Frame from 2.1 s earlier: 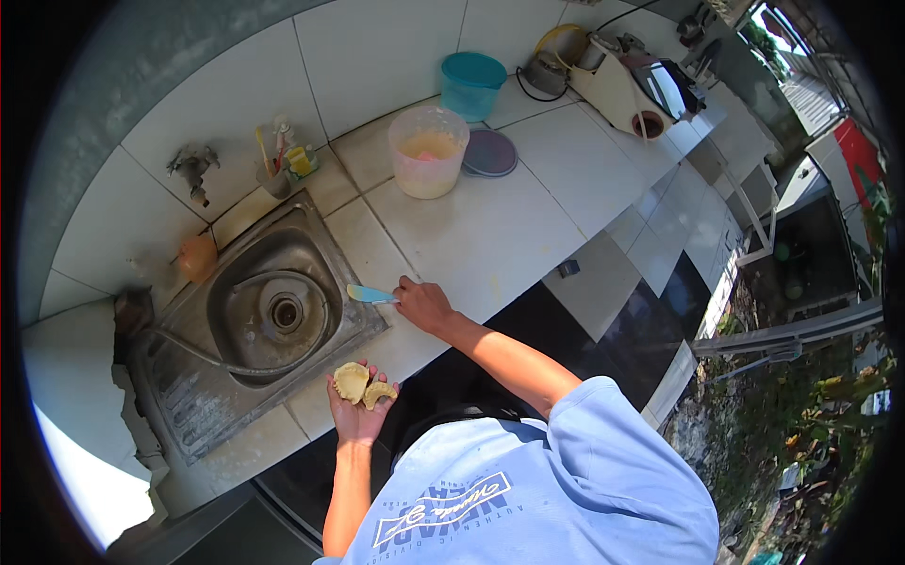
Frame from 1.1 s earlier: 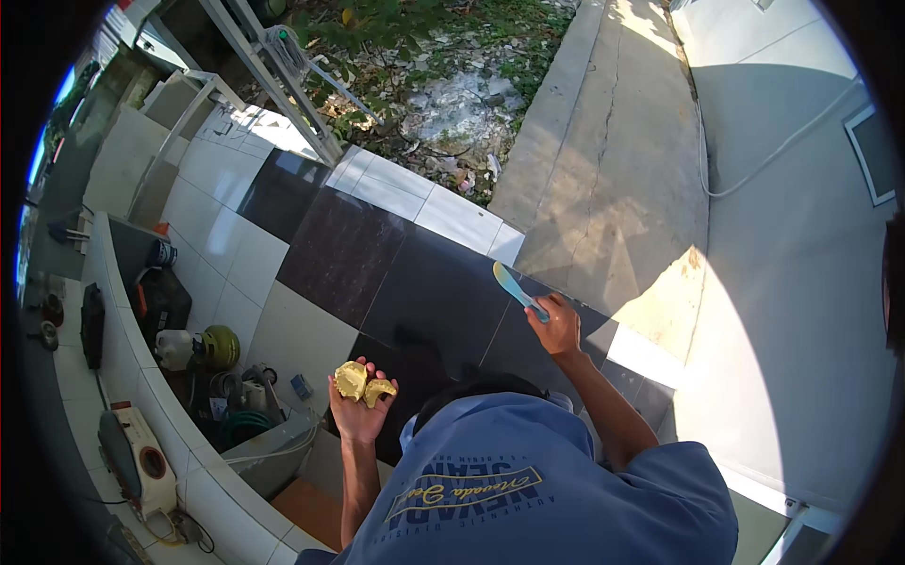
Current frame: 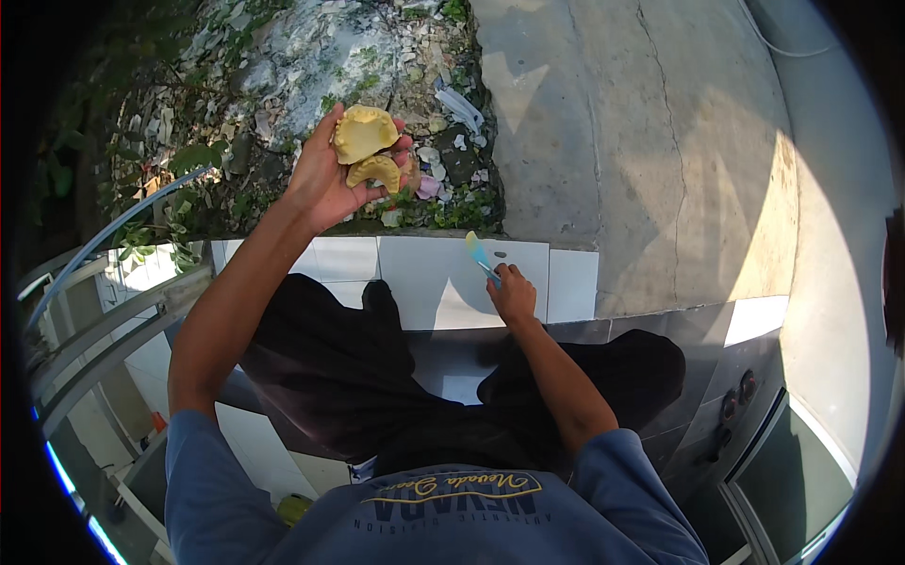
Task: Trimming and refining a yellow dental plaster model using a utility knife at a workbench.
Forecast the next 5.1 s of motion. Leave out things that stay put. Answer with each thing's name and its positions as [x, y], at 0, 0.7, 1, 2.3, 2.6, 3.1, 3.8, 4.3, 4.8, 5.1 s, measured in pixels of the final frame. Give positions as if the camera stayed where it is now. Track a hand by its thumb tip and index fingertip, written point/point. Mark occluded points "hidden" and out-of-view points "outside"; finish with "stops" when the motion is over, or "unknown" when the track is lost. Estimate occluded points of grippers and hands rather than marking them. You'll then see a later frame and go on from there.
large rounded yellow dental model: [363, 133] [234, 143] [199, 176] [385, 222] [387, 241] [393, 256] [351, 271] [354, 266] [339, 264] [337, 280]
small arch-shaped yellow dental model: [375, 171] [275, 162] [244, 193] [392, 248] [400, 260] [403, 272] [366, 285] [371, 279] [393, 270] [399, 264]
light blue plastic spatula: [482, 258] [487, 260] [487, 260] [487, 260] [480, 254] [442, 233] [406, 257] [390, 252] stops
silver craft knife: hidden [464, 369] [504, 378] [518, 266] [498, 271] [474, 259] [423, 275] [429, 280] [426, 276] [433, 266]
left hand: [342, 107]/[399, 124] [221, 129]/[264, 106] [184, 161]/[223, 128] [369, 195]/[412, 209] [356, 225]/[412, 224] [358, 247]/[423, 247] [328, 264]/[368, 258] [328, 261]/[373, 252] [332, 262]/[341, 254] [349, 284]/[326, 267]
right hand: [491, 284]/[499, 275] [459, 385]/[466, 367] [524, 382]/[530, 378] [509, 259]/[513, 258] [486, 272]/[492, 270] [447, 254]/[462, 255] [410, 275]/[419, 274] [413, 274]/[416, 267] [400, 271]/[411, 269] [405, 265]/[419, 263]

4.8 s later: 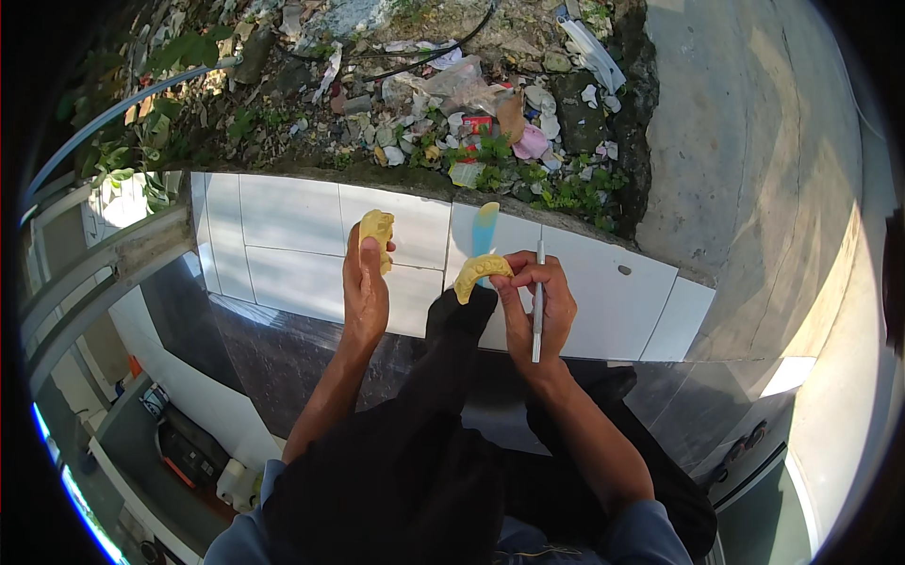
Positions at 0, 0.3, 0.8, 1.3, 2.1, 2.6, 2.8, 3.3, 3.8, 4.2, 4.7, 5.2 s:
large rounded yellow dental model: [376, 237] [364, 254] stops
small arch-shaped yellow dental model: [481, 271] [503, 269] [463, 290] [441, 278] [436, 268] [419, 256] [420, 259] [425, 261] [419, 255] [433, 278] [455, 340] [452, 345]
silver craft knife: [539, 294] [567, 288] [514, 293] [545, 248] [527, 242] [553, 246] [543, 241] [534, 239] [552, 252] [620, 375] [592, 451] [582, 451]
left hand: [368, 236]/[381, 220] [382, 263]/[350, 232] [451, 262]/[486, 273] [430, 271]/[446, 247] [422, 263]/[433, 237] [402, 254]/[414, 221] [401, 256]/[413, 224] [405, 258]/[419, 227] [399, 251]/[417, 215] [412, 297]/[457, 207] [405, 424]/[499, 249] [396, 423]/[497, 258]
right hand: [494, 275]/[515, 277] [514, 273]/[543, 276] [482, 298]/[499, 289] [515, 226]/[514, 222] [504, 226]/[507, 223] [525, 228]/[527, 224] [520, 223]/[521, 220] [514, 224]/[513, 220] [529, 235]/[521, 230] [570, 353]/[583, 318] [539, 433]/[578, 396] [533, 420]/[560, 394]

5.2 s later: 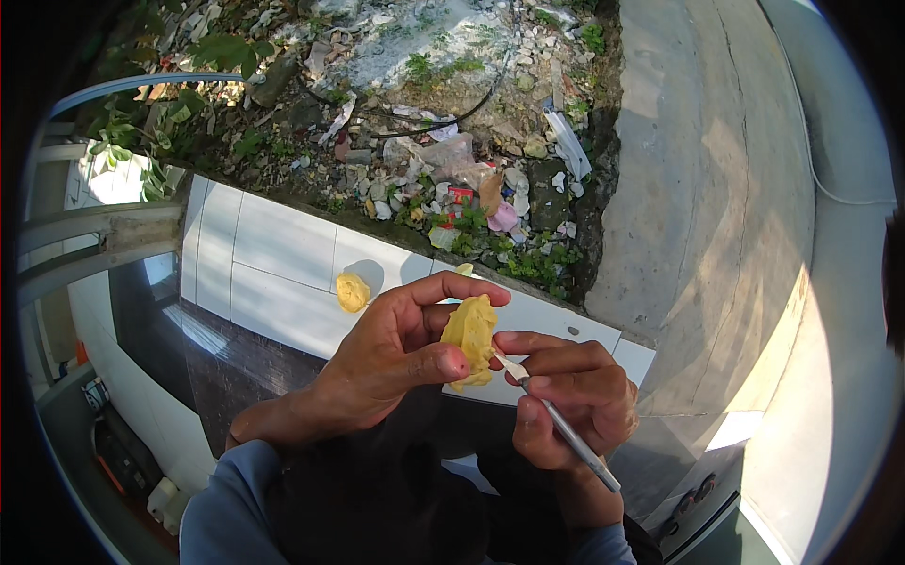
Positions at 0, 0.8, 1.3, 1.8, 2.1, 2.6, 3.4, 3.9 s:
small arch-shaped yellow dental model: [470, 338] [468, 336] [462, 322] [459, 321] [463, 320] [460, 318] [468, 311] [470, 323]
silver craft knife: [556, 417] [551, 416] [549, 407] [535, 406] [541, 396] [563, 341] [580, 388] [550, 406]
left hand: [458, 359]/[492, 293] [460, 351]/[492, 294] [470, 349]/[471, 273] [469, 351]/[463, 277] [475, 353]/[464, 274] [483, 373]/[464, 270] [466, 321]/[469, 246] [466, 349]/[456, 287]
right hand: [519, 397]/[539, 374] [517, 395]/[536, 371] [502, 378]/[545, 360] [481, 380]/[517, 366] [489, 371]/[524, 360] [491, 339]/[515, 293] [547, 371]/[578, 341] [517, 390]/[554, 364]

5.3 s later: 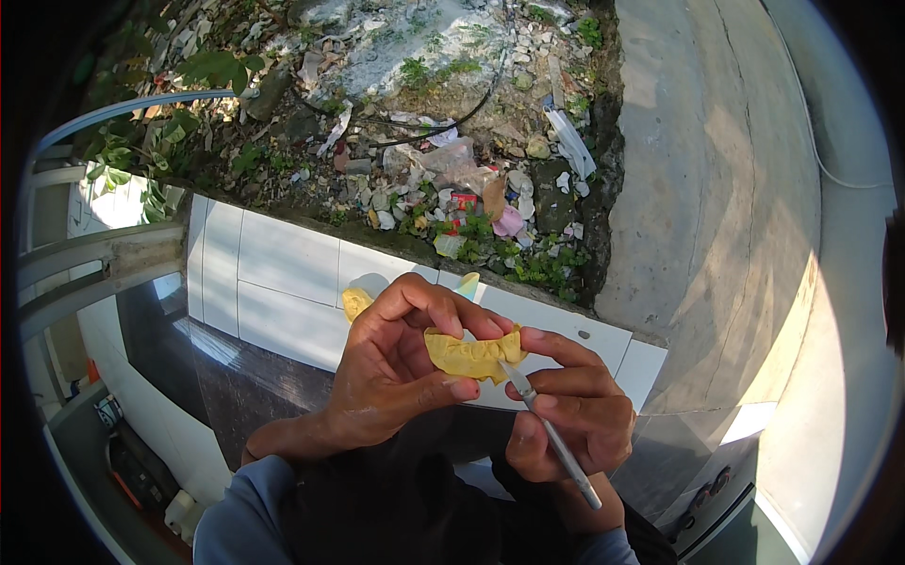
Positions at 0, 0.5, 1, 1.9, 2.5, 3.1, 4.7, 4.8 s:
small arch-shaped yellow dental model: hidden [476, 362] [485, 361] [390, 297] [400, 290] [393, 305] [465, 358] [466, 359]
silver craft knife: hidden [559, 403] [585, 397] [503, 311] [525, 311] [519, 307] [562, 435] [563, 436]

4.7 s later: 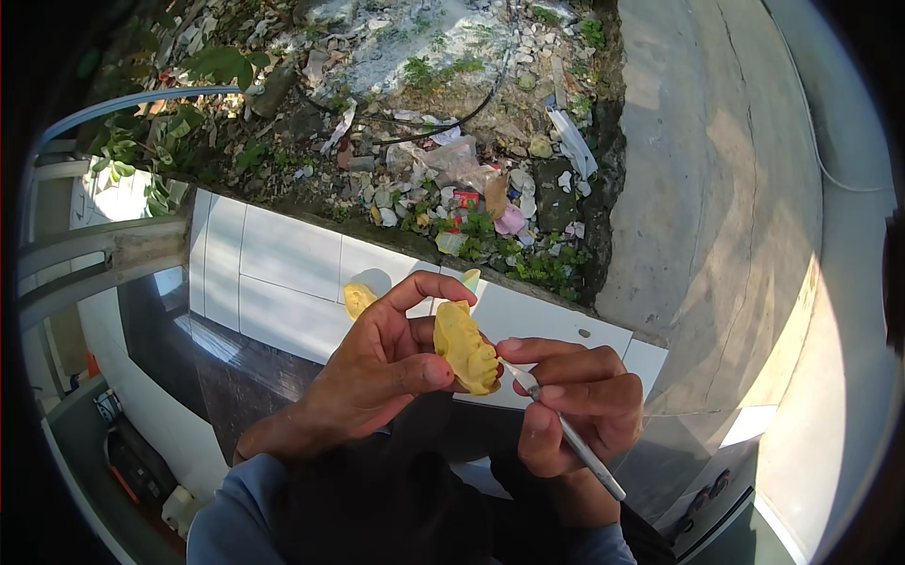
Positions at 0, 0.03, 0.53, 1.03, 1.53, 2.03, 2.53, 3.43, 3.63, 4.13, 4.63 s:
silver craft knife: [561, 425] [562, 426] [553, 424] [555, 424] [563, 415] [559, 411] [551, 416] [544, 416] [544, 413] [598, 384] [586, 341]
left hand: [443, 366]/[463, 294] [442, 367]/[463, 295] [442, 371]/[465, 290] [444, 365]/[465, 291] [455, 369]/[460, 290] [454, 367]/[458, 290] [448, 380]/[458, 296] [440, 356]/[466, 294] [439, 354]/[466, 295] [456, 357]/[473, 292] [474, 371]/[463, 281]
right hand: [528, 411]/[558, 384] [527, 411]/[556, 386] [515, 401]/[545, 384] [516, 400]/[547, 382] [520, 395]/[555, 373] [515, 391]/[545, 369] [508, 402]/[550, 377] [495, 392]/[538, 376] [501, 393]/[544, 374] [566, 370]/[572, 324] [522, 328]/[537, 289]

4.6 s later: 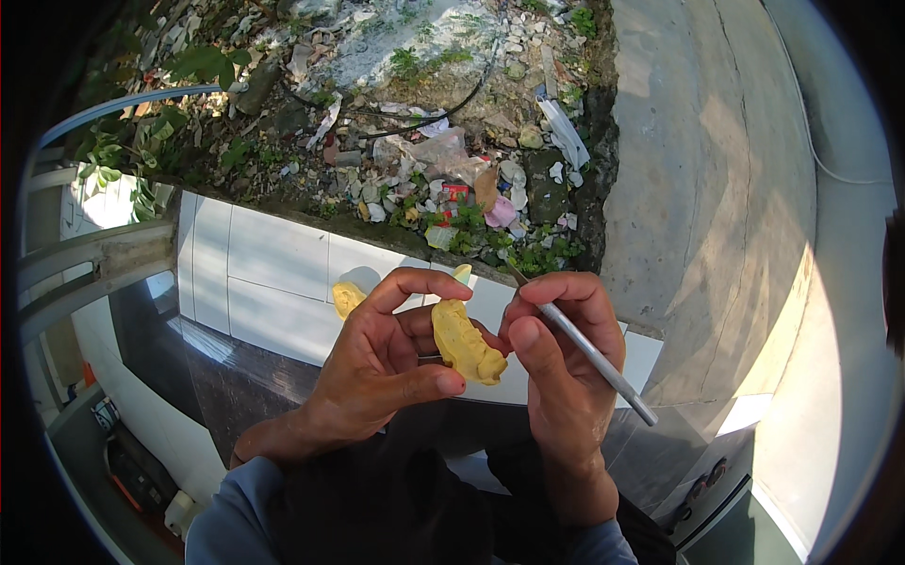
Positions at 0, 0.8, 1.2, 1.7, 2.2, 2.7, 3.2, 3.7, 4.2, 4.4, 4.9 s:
small arch-shaped yellow dental model: [465, 343] [460, 324] [411, 294] [420, 309] [401, 312] [406, 307] [412, 316] [401, 430] [410, 413] stops
silver craft knife: [583, 345] [552, 295] [473, 357] [513, 370] [512, 297] [501, 300] [509, 305] [517, 472] [509, 478] [506, 478] [497, 476]
left hand: [466, 380]/[452, 283] [455, 351]/[453, 266] [392, 290]/[408, 259] [398, 305]/[426, 263] [413, 323]/[402, 283] [427, 330]/[410, 280] [435, 350]/[411, 280] [417, 488]/[410, 385] [428, 466]/[419, 359] [428, 471]/[423, 360] [404, 472]/[417, 362]
right hand: [515, 334]/[530, 291] [530, 280]/[548, 265] [450, 362]/[452, 332] [492, 363]/[492, 343] [487, 279]/[487, 279] [478, 283]/[480, 286] [485, 291]/[483, 293] [473, 473]/[505, 453] [467, 464]/[495, 459] [464, 465]/[491, 458] [453, 464]/[479, 454]

